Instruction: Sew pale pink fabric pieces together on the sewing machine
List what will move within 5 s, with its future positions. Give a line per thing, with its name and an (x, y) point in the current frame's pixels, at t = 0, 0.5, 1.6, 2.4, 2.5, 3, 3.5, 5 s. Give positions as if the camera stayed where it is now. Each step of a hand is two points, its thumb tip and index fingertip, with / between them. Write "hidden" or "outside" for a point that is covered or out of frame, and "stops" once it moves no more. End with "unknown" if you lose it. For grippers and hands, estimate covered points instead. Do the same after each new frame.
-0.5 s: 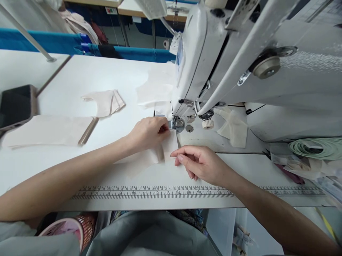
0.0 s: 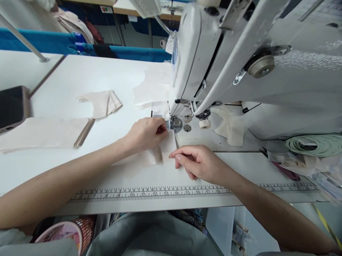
pale pink fabric panel: (155, 154) (155, 154) (156, 156) (151, 153) stops
left hand: (164, 131)/(162, 133) (164, 131)/(162, 133) (163, 132)/(164, 133) (148, 133)/(147, 129) (144, 126)/(143, 124) (136, 102)/(139, 105) (137, 95)/(144, 91) (136, 95)/(145, 91)
right hand: (175, 155)/(170, 163) (180, 143)/(174, 136) (173, 145)/(171, 137) stops

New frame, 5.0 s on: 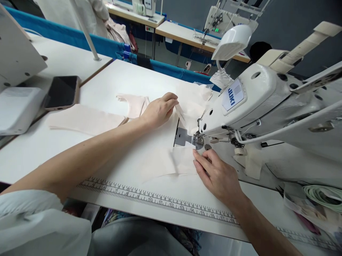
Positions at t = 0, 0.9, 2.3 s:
left hand: (171, 106)/(178, 104) (164, 109)/(174, 101) (179, 141)/(180, 139)

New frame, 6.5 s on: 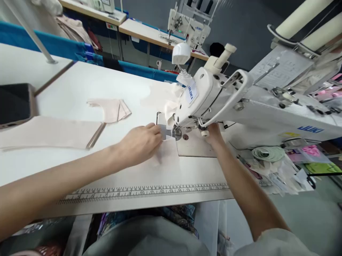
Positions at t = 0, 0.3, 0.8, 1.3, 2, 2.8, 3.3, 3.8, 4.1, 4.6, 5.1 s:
pale pink fabric panel: (159, 153) (173, 149) (166, 156) stops
thin sheer fabric piece: hidden hidden hidden (220, 138) (221, 139) (204, 201) (189, 191) (193, 175) (192, 173) (190, 172) (189, 171)
left hand: (160, 141)/(159, 142) (172, 153)/(172, 152) (211, 167)/(213, 161) (217, 142)/(221, 133) (217, 154)/(226, 143) (196, 183)/(196, 193) (191, 170)/(187, 168) (203, 210)/(203, 190) (199, 213)/(202, 193) (198, 209)/(197, 187) (196, 210)/(197, 187)
right hand: (193, 121)/(194, 120) (224, 134)/(218, 132) (260, 151)/(253, 148) (237, 143)/(234, 132) (261, 173)/(255, 170) (226, 200)/(214, 201) (208, 191)/(197, 189) (213, 181)/(201, 171) (212, 180)/(199, 172) (201, 174)/(195, 165) (199, 174)/(193, 161)

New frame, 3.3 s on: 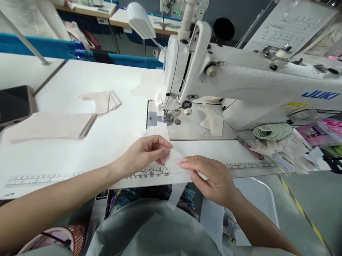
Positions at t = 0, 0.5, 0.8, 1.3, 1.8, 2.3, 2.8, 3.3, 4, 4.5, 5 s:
thin sheer fabric piece: (175, 169) (184, 157) (183, 155) (181, 154) (180, 153) (181, 156) (178, 156) (178, 156) (178, 156) (178, 156) (182, 157)
left hand: (174, 149)/(173, 149) (189, 186)/(192, 169) (187, 190)/(192, 173) (185, 186)/(186, 167) (185, 187)/(187, 167) (181, 191)/(185, 172) (184, 192)/(186, 168) (183, 191)/(187, 169) (177, 193)/(185, 173) (177, 190)/(181, 169) (179, 191)/(181, 170)
right hand: (191, 168)/(178, 165) (204, 161)/(192, 153) (202, 160)/(188, 153) (191, 155)/(186, 147) (189, 155)/(184, 144) (192, 157)/(185, 147) (189, 160)/(183, 149) (189, 162)/(181, 151) (189, 160)/(181, 152) (188, 161)/(180, 151) (190, 155)/(194, 149)

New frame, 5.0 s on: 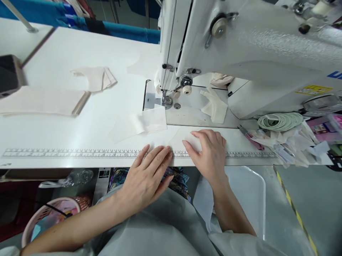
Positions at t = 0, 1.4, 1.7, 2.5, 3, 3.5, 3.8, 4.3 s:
pale pink fabric panel: (139, 124) (139, 124) (139, 124) (139, 124) (139, 124) (155, 121) (160, 117) (159, 115)
thin sheer fabric piece: (177, 142) (151, 124) (153, 123) (154, 123) (154, 126) (159, 120) (163, 116) (162, 114)
left hand: (171, 173)/(175, 154) (158, 102)/(156, 106) (157, 102)/(156, 106) (158, 103)/(156, 106) (157, 104)/(156, 106) (158, 110)/(161, 107) (159, 122)/(161, 114) (159, 118)/(161, 109)
right hand: (186, 140)/(191, 135) (160, 124)/(155, 128) (161, 125)/(155, 130) (164, 121)/(159, 129) (166, 120)/(164, 113) (166, 120)/(164, 116) (166, 120)/(163, 113) (165, 116)/(163, 109)

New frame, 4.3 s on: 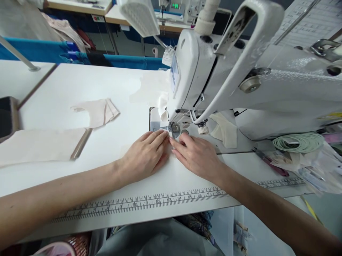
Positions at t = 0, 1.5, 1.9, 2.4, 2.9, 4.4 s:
pale pink fabric panel: (168, 148) (168, 147) (168, 146) (167, 147) (157, 142) (164, 140)
left hand: (169, 153)/(169, 139) (166, 148)/(168, 139) (166, 148)/(169, 136) (167, 151)/(170, 137) (161, 156)/(163, 157) (170, 153)/(169, 152)
right hand: (174, 149)/(170, 139) (174, 144)/(170, 136) (187, 127)/(191, 131) (184, 134)/(186, 135) (178, 155)/(176, 154) (180, 161)/(176, 156)

